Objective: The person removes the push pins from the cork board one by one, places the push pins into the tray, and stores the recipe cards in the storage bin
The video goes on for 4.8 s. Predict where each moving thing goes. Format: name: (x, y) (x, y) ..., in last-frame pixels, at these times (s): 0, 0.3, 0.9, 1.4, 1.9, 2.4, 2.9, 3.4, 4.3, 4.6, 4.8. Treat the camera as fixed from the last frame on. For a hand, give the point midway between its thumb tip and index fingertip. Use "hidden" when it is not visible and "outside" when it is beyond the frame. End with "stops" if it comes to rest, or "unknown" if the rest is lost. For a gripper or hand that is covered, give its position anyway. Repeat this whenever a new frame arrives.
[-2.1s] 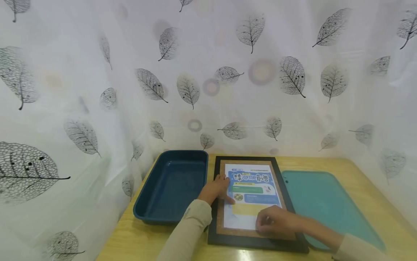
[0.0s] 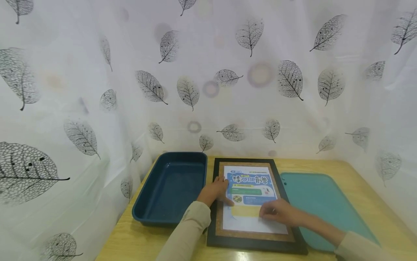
small push pin: (260, 217) (263, 210) (270, 203) (276, 196) (280, 192) (283, 188) (287, 189) (288, 189) hidden hidden hidden
right hand: (261, 218) (263, 212) (271, 205) (276, 199) (280, 195) (285, 191) (288, 191) (290, 192) (271, 190) (267, 196) (267, 196)

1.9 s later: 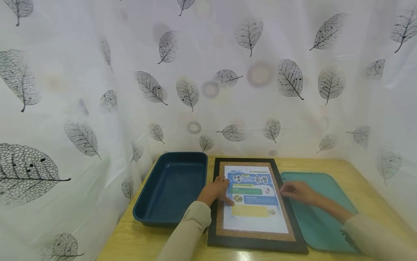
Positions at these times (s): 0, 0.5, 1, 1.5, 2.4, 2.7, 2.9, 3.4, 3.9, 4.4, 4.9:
left hand: (231, 192) (231, 192) (231, 193) (231, 193) (231, 192) (231, 192) (231, 193) (231, 194) (228, 194) (225, 191) (225, 185)
right hand: (281, 194) (285, 191) (289, 191) (291, 191) (271, 190) (267, 195) stops

